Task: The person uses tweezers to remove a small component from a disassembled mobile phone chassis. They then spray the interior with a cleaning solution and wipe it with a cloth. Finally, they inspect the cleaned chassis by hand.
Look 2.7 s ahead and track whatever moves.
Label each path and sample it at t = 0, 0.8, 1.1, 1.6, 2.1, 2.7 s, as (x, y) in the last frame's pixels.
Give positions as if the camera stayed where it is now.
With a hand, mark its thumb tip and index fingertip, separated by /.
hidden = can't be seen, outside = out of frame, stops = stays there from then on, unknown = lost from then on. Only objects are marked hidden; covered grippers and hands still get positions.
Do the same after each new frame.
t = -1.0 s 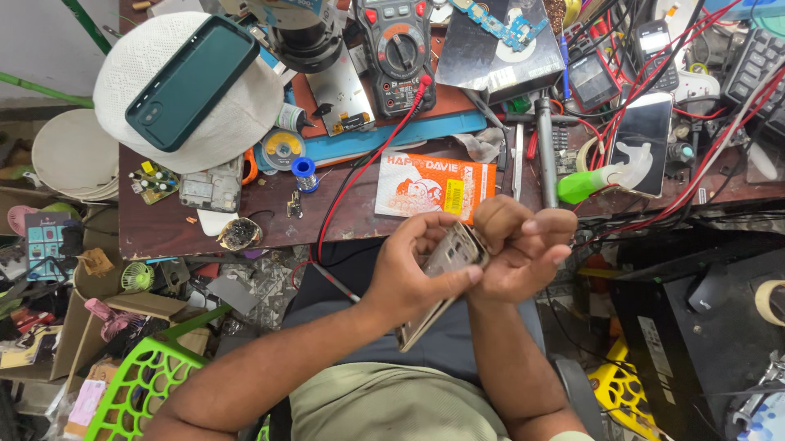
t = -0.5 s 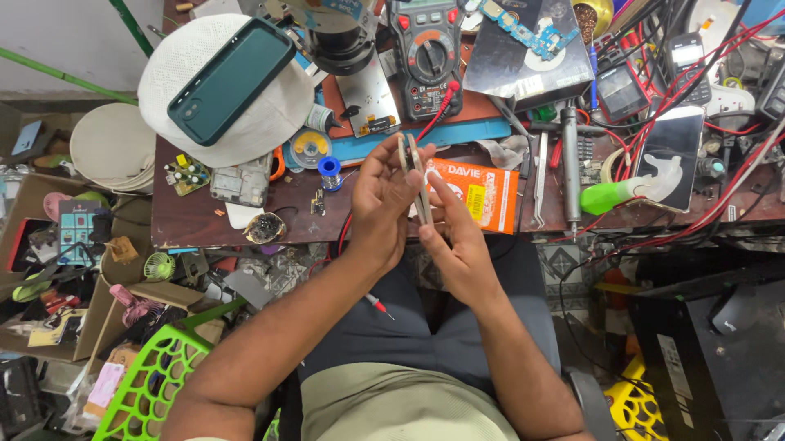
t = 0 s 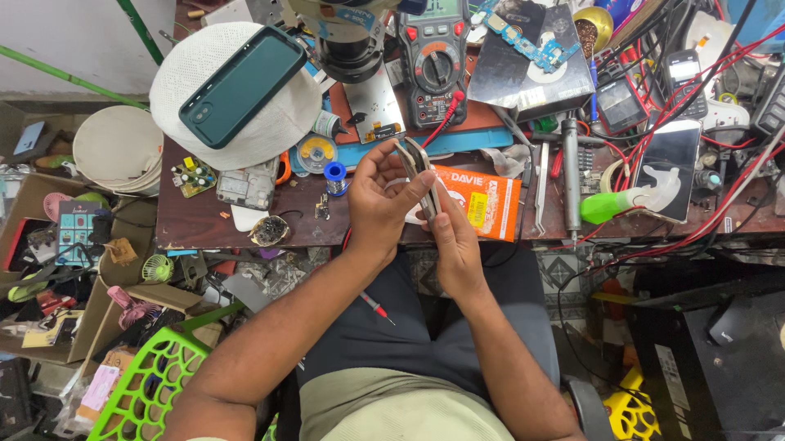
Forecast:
gold mobile phone with loose back cover: (421, 179) (423, 179) (417, 184) (411, 179) (408, 175) (403, 173)
left hand: (427, 177)/(400, 141) (427, 181)/(399, 136) (399, 168)/(382, 137) (399, 171)/(376, 139) (398, 181)/(376, 139) (378, 164)/(360, 121)
right hand: (441, 214)/(435, 179) (446, 213)/(438, 179) (502, 204)/(479, 165) (447, 230)/(439, 191) (444, 225)/(435, 189) (507, 205)/(500, 174)

